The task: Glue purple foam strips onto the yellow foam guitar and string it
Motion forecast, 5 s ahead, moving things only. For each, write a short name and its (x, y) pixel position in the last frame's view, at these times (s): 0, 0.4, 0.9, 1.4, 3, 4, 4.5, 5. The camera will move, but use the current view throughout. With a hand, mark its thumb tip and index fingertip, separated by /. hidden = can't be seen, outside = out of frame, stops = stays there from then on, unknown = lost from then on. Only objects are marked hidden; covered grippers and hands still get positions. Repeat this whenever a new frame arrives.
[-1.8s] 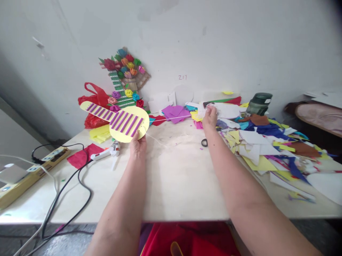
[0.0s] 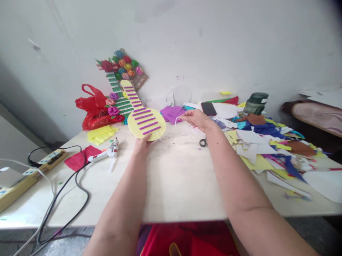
yellow foam guitar with purple stripes: (143, 118) (154, 121) (162, 123) (159, 121) (156, 129) (154, 123) (154, 120) (171, 110)
white string: (178, 123) (187, 121) (188, 150) (187, 150) (186, 135) (163, 128) (158, 141) (169, 133)
left hand: (152, 134)/(148, 128) (156, 137)/(154, 131) (159, 140)/(158, 133) (148, 130)/(155, 129) (119, 133)/(127, 131) unknown
right hand: (181, 118)/(184, 119) (181, 109)/(183, 113) (181, 123)/(183, 127) (179, 122)/(178, 123) (185, 120)/(188, 126) (146, 144)/(146, 145) (183, 116)/(187, 117) unknown

